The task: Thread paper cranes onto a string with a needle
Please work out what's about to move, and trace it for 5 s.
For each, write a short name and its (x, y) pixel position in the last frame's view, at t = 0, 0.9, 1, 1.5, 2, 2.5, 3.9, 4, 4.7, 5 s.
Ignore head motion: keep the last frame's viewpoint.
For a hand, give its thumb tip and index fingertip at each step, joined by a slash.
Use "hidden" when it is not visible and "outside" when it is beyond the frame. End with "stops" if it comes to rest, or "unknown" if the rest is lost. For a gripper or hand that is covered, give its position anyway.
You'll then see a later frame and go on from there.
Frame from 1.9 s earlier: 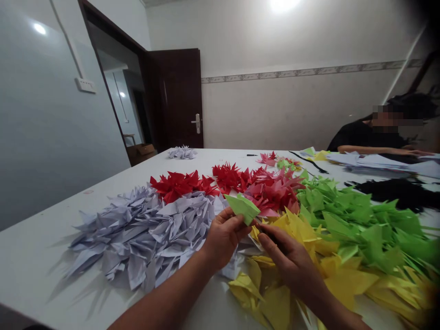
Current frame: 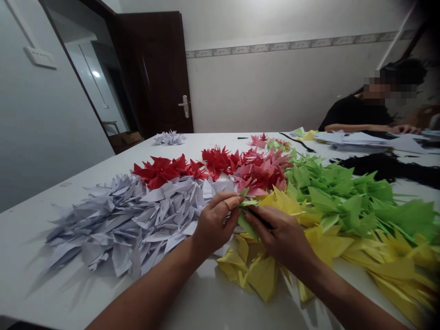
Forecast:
green paper crane: (246, 213) (286, 177) (296, 177) hidden hidden hidden hidden hidden hidden hidden
green paper crane: hidden hidden hidden (301, 168) (252, 172) (239, 194) (242, 203) (243, 203) (220, 182) (227, 186)
small black thread snips: (256, 216) (313, 188) (320, 181) (310, 167) (276, 183) hidden hidden hidden (259, 210) (258, 212)
thin needle: (228, 206) (227, 205) (227, 205) (233, 208) (223, 203) (215, 198) (222, 199) (222, 199) hidden hidden
left hand: (237, 210)/(248, 200) (239, 214)/(246, 202) (237, 214)/(245, 204) (240, 220)/(250, 211) (236, 214)/(230, 188) (232, 207)/(231, 192) (230, 208)/(235, 190) (231, 209)/(235, 190) (229, 194)/(222, 190) (235, 197)/(231, 195)
right hand: (247, 216)/(241, 213) (293, 184)/(292, 181) (303, 179)/(303, 181) (297, 166)/(303, 171) (259, 182)/(256, 179) (251, 212)/(242, 204) (251, 214)/(245, 210) (253, 213)/(245, 211) (251, 211)/(246, 203) (248, 213)/(243, 205)

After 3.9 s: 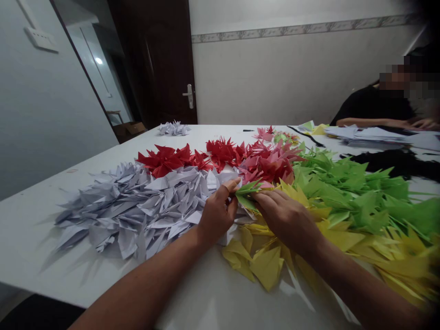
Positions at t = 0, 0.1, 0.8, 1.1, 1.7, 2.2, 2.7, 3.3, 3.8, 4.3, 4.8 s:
green paper crane: (247, 193) (248, 194) (225, 171) (232, 175) (234, 177) (233, 174) (326, 145) hidden hidden hidden hidden
green paper crane: hidden hidden hidden hidden hidden hidden hidden (351, 182) (290, 178) (251, 193) (251, 197)
small black thread snips: hidden hidden (264, 201) (264, 203) (264, 203) (269, 197) (355, 162) (337, 164) (319, 166) (283, 185) (268, 218)
left hand: (235, 199)/(240, 180) (235, 199)/(240, 180) (234, 183)/(227, 180) (241, 187)/(236, 185) (241, 188)/(236, 187) (242, 188)/(236, 183) (246, 193)/(239, 184) (246, 199)/(240, 188) (247, 195)/(242, 180) (246, 195)/(242, 192) (246, 206)/(251, 189)
right hand: (257, 204)/(250, 200) (258, 204)/(250, 202) (256, 202)/(251, 193) (254, 203)/(249, 196) (254, 202)/(249, 196) (255, 202)/(256, 187) (326, 164)/(327, 165) (350, 164)/(357, 172) (303, 166)/(302, 168) (276, 194)/(270, 188) (255, 220)/(255, 208)

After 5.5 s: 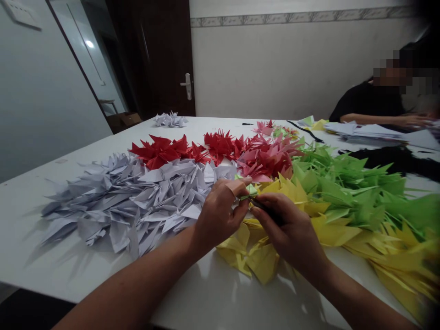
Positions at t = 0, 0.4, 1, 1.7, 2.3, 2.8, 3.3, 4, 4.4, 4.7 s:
green paper crane: (250, 192) (250, 190) (256, 190) (255, 191) (258, 197) hidden hidden hidden hidden hidden
green paper crane: hidden hidden hidden hidden hidden hidden (435, 210) (246, 173) (241, 195) (242, 191)
small black thread snips: (268, 212) (275, 207) (274, 207) (273, 207) (292, 199) hidden hidden hidden (259, 216) (266, 209)
thin needle: (230, 191) (217, 178) hidden hidden hidden (237, 183) (236, 183) hidden hidden hidden
left hand: (245, 200)/(254, 182) (242, 190)/(237, 172) (247, 187)/(241, 176) (249, 191)/(243, 181) (252, 193)/(246, 182) (246, 193)/(245, 184) (244, 193)/(243, 185) (236, 178)/(240, 176) (242, 190)/(241, 181) (245, 185)/(243, 185)
right hand: (254, 210)/(255, 201) (261, 208)/(263, 197) (261, 207)/(260, 197) (262, 205)/(259, 199) (274, 196)/(273, 196) (394, 158)/(396, 165) (431, 196)/outside (260, 179)/(257, 177) (249, 211)/(240, 207) (249, 211)/(246, 201)

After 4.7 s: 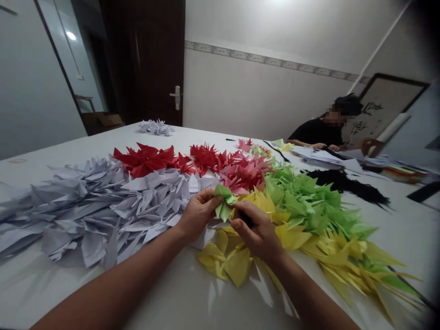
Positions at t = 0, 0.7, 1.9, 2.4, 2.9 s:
green paper crane: (224, 202) (229, 206) (233, 206) (234, 207) (210, 185)
left hand: (227, 197)/(225, 196) (227, 199)/(226, 196) (228, 203)/(225, 196) (228, 206)/(226, 199) (211, 189)/(213, 189)
right hand: (229, 219)/(227, 210) (231, 210)/(230, 216) (231, 209)/(231, 212) (232, 208)/(233, 212) (236, 210)/(232, 205)

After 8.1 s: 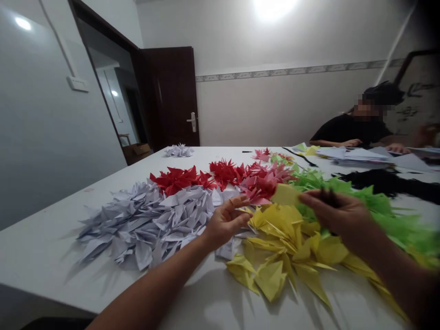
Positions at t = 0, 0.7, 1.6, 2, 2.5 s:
yellow paper crane: (286, 195) (240, 213) (242, 213) (243, 212) (238, 221)
small black thread snips: (329, 197) (263, 230) (262, 228) (264, 226) (260, 236)
left hand: (253, 217)/(248, 199) (238, 217)/(239, 214) (240, 218)/(240, 208) (237, 212)/(232, 201) (235, 211)/(230, 212)
right hand: (305, 197)/(306, 197) (255, 233)/(248, 218) (255, 228)/(248, 222) (258, 230)/(250, 223) (250, 236)/(243, 230)

